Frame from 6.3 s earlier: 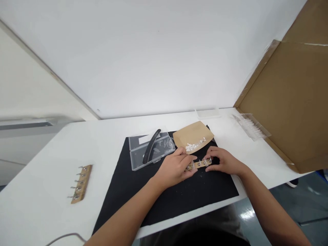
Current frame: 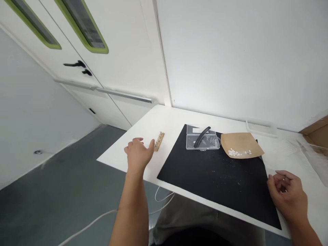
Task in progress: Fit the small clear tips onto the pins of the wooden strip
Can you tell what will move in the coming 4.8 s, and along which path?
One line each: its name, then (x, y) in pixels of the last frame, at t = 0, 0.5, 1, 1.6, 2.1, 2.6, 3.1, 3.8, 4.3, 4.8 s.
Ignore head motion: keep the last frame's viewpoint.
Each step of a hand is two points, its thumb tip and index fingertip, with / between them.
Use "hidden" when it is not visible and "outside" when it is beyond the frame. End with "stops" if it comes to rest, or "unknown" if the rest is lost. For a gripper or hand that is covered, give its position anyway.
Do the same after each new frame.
wooden strip with metal pins: (159, 141) (159, 141) (159, 141) (160, 138) (137, 129) (83, 101) (240, 153) (243, 173) (239, 172) (237, 172)
left hand: (154, 140)/(145, 140) (139, 138)/(132, 139) (161, 146)/(153, 148) (158, 142)/(155, 145) (136, 138)/(130, 140) (94, 117)/(86, 119) (228, 153)/(230, 146) (235, 176)/(231, 169) (234, 176)/(229, 168) (234, 175)/(227, 168)

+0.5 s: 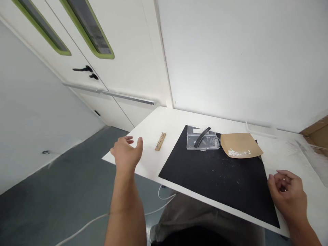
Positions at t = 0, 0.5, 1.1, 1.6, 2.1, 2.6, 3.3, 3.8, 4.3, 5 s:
wooden strip with metal pins: (160, 141) (161, 141) (161, 138) (140, 129) (92, 103) (237, 152) (242, 172) (238, 171) (236, 171) (239, 172)
left hand: (142, 138)/(135, 139) (163, 146)/(155, 148) (160, 142)/(157, 145) (139, 138)/(133, 139) (101, 118)/(94, 120) (226, 152)/(228, 145) (234, 175)/(230, 169) (233, 175)/(228, 167) (233, 174)/(226, 168) (231, 169)/(227, 168)

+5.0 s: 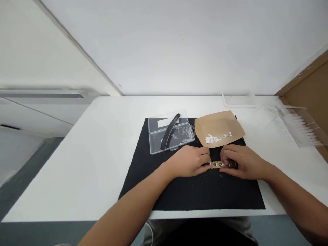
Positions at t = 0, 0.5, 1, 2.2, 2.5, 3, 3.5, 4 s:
right hand: (223, 170)/(227, 165) (225, 169)/(227, 163) (225, 169)/(224, 161) (225, 169)/(223, 159) (225, 169)/(222, 159) (225, 169)/(222, 159) (223, 168)/(220, 163) (226, 166)/(224, 160)

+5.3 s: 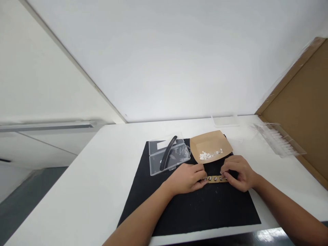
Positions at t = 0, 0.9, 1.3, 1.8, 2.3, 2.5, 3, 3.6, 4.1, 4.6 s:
right hand: (225, 175)/(223, 176) (236, 173)/(226, 174) (231, 173)/(224, 174) (233, 170)/(221, 174) (228, 177)/(219, 179) (225, 179)/(218, 181) (222, 183)/(216, 181) (220, 178)/(217, 179) (216, 180)/(214, 180) (218, 180)/(214, 180)

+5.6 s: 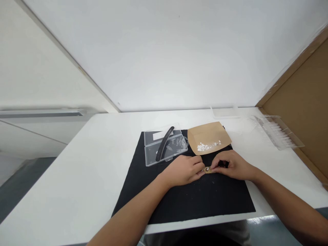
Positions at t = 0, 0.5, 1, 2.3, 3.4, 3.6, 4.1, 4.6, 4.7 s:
left hand: (204, 172)/(202, 170) (204, 172)/(202, 170) (204, 172)/(202, 170) (203, 172)/(202, 170) (210, 174)/(206, 165) (215, 175)/(210, 169) (208, 167)/(211, 165) stops
right hand: (211, 172)/(212, 170) (214, 169)/(214, 171) (214, 168)/(216, 169) (210, 169)/(211, 162) (214, 161)/(218, 161) (212, 164)/(216, 164) (213, 160)/(215, 160) stops

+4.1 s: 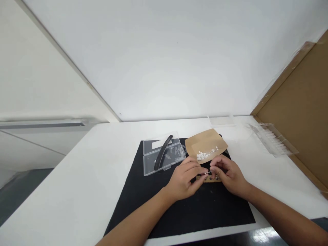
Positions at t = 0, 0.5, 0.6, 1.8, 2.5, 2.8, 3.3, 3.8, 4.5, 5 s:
small metal pin: (209, 173) (209, 172) (208, 172) (208, 171) (215, 185) (211, 177) (210, 170) (209, 170) (208, 167) (207, 167)
left hand: (205, 175)/(208, 173) (205, 174)/(207, 171) (205, 173)/(208, 171) (206, 172)/(210, 171) (212, 187)/(216, 184) (208, 179)/(213, 177) (207, 173)/(210, 171) (206, 171)/(208, 169) (205, 171)/(207, 168) (203, 168)/(206, 166)
right hand: (210, 167)/(212, 168) (211, 168)/(211, 168) (211, 169)/(210, 169) (208, 172)/(211, 173) (215, 191)/(218, 187) (212, 177)/(216, 179) (213, 172)/(215, 174) (213, 173)/(214, 173) (214, 174)/(218, 177) (214, 173)/(218, 175)

